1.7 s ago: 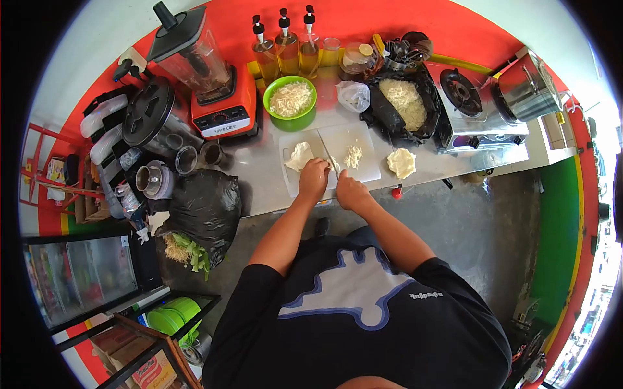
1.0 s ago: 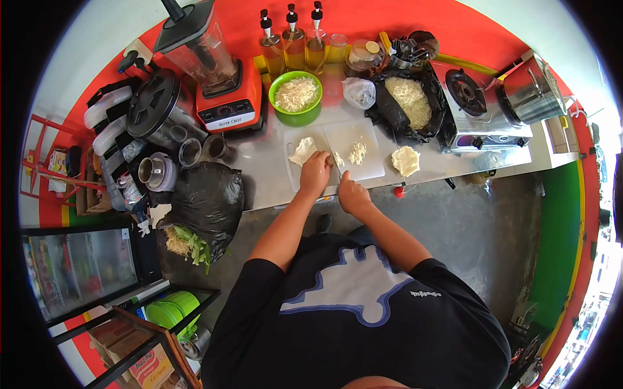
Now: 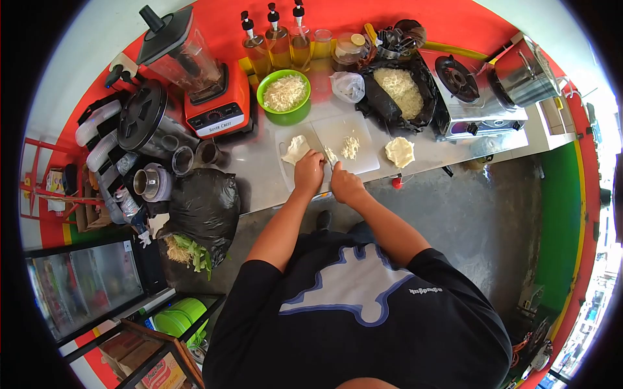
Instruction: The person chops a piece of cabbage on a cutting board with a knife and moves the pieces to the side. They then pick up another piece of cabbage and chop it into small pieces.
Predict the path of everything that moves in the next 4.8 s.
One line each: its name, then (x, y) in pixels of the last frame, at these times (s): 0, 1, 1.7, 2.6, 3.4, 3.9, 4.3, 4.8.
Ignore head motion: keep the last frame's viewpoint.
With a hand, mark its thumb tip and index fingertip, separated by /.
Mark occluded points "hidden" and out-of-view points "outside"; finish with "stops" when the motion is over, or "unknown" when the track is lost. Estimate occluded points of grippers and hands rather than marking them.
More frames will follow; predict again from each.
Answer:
kitchen knife: (325, 153) (325, 156) (323, 153) (323, 153) (320, 153) (324, 161) (346, 155) (344, 148)
pale cabbage leaf piece: (296, 149) (296, 149) (296, 149) (296, 149) (296, 149) (296, 149) (298, 156) (315, 154)
left hand: (322, 158)/(322, 160) (320, 159)/(320, 159) (320, 159)/(320, 158) (319, 159)/(320, 158) (319, 162)/(320, 161) (305, 182)/(304, 162) (297, 173)/(293, 153) (313, 161)/(309, 147)
right hand: (339, 180)/(342, 171) (338, 184)/(341, 175) (335, 180)/(338, 170) (337, 180)/(340, 171) (334, 180)/(339, 172) (335, 183)/(341, 176) (355, 178)/(362, 171) (360, 172)/(365, 163)

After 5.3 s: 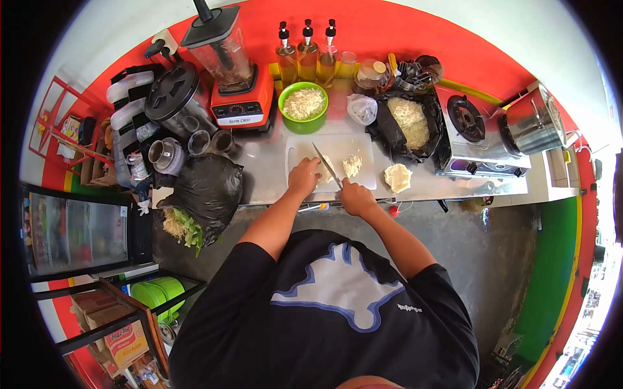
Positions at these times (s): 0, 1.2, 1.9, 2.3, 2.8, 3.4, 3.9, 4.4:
kitchen knife: (329, 168) (335, 177) (322, 158) (344, 166) (344, 189) (355, 171) (337, 171) (335, 173)
pale cabbage leaf piece: (323, 169) (323, 171) (313, 171) (292, 163) stops
cabbage strip: hidden (331, 163) (331, 163) (332, 163) (328, 145) (328, 173) (330, 173) (334, 173)
left hand: (320, 172)/(318, 161) (319, 173)/(320, 164) (309, 174)/(311, 162) (315, 161)/(323, 148) (317, 149)/(314, 148) (316, 174)/(319, 168) (322, 179)/(330, 175) (323, 184)/(329, 178)
right hand: (340, 191)/(348, 185) (350, 200)/(351, 194) (331, 184)/(336, 170) (353, 193)/(358, 182) (365, 212)/(364, 199) (366, 197)/(369, 188) (348, 193)/(355, 188) (347, 199)/(350, 192)

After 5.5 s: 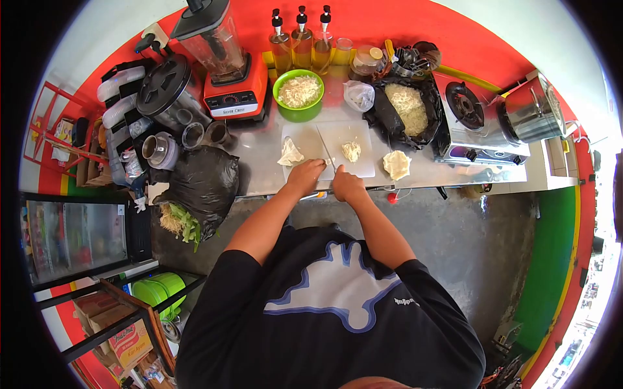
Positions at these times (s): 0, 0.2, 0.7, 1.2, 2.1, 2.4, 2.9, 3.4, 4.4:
left hand: (314, 174)/(325, 164) (314, 173)/(325, 163) (311, 170)/(323, 164) (314, 165)/(321, 163) (310, 167)/(319, 162) (310, 167)/(319, 163) (310, 166)/(318, 163) (312, 166)/(318, 161) (310, 167)/(311, 164)
right hand: (340, 184)/(343, 172) (337, 186)/(342, 176) (335, 181)/(340, 171) (334, 186)/(338, 175) (330, 184)/(335, 172) (330, 185)/(334, 174) (331, 184)/(335, 173) (330, 183)/(334, 171) (327, 188)/(332, 177)

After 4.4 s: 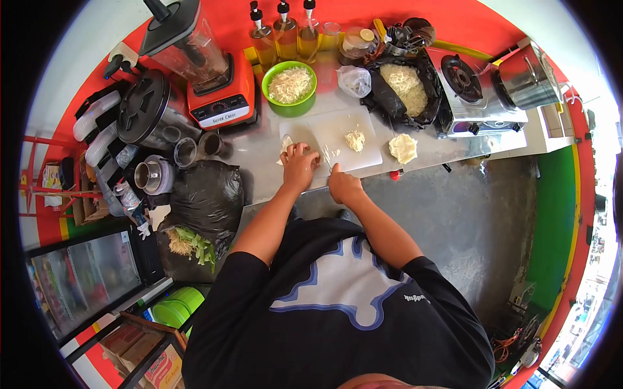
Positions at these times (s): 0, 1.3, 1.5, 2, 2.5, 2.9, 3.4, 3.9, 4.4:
kitchen knife: (325, 159) (321, 154) (321, 152) (339, 143) (332, 149) (330, 151) (327, 148) stops
left hand: (316, 164)/(316, 161) (317, 161)/(316, 156) (316, 163)/(315, 157) (319, 169)/(322, 160) (317, 178)/(321, 161) stops
right hand: (336, 183)/(340, 171) (335, 184)/(338, 169) (337, 182)/(338, 169) (352, 172)/(355, 164) (341, 176)/(348, 168) (341, 183)/(346, 172) (338, 179)/(343, 169) stops

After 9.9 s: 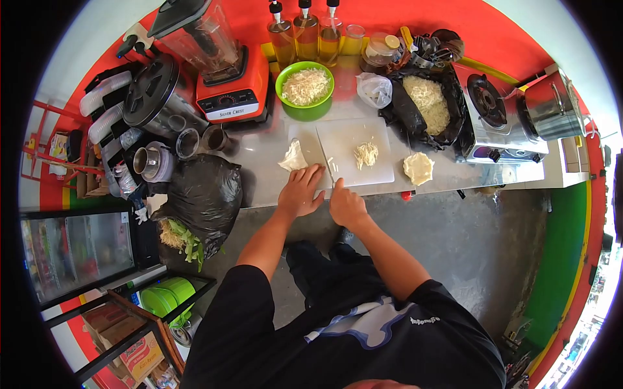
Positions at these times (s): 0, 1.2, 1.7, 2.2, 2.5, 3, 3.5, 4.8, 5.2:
kitchen knife: (326, 160) (364, 167) (341, 170) (337, 167) (335, 158) (336, 156) (369, 159) (352, 162) (350, 167)
pale cabbage leaf piece: (293, 157) (300, 158) (329, 165) (332, 167) (329, 169) (305, 163) (293, 165) stops
left hand: (322, 189)/(323, 165) (292, 164)/(289, 151) (324, 167)/(325, 154) (327, 170)/(329, 157) (327, 171)/(329, 158) (304, 167)/(303, 154) (344, 168)/(339, 160) (337, 172)/(343, 160) (338, 174)/(343, 160)
right hand: (335, 197)/(342, 185) (366, 199)/(375, 187) (347, 200)/(355, 194) (347, 203)/(352, 193) (345, 191)/(350, 182) (345, 188)/(352, 179) (366, 192)/(375, 185) (353, 193)/(362, 187) (353, 197)/(359, 189)

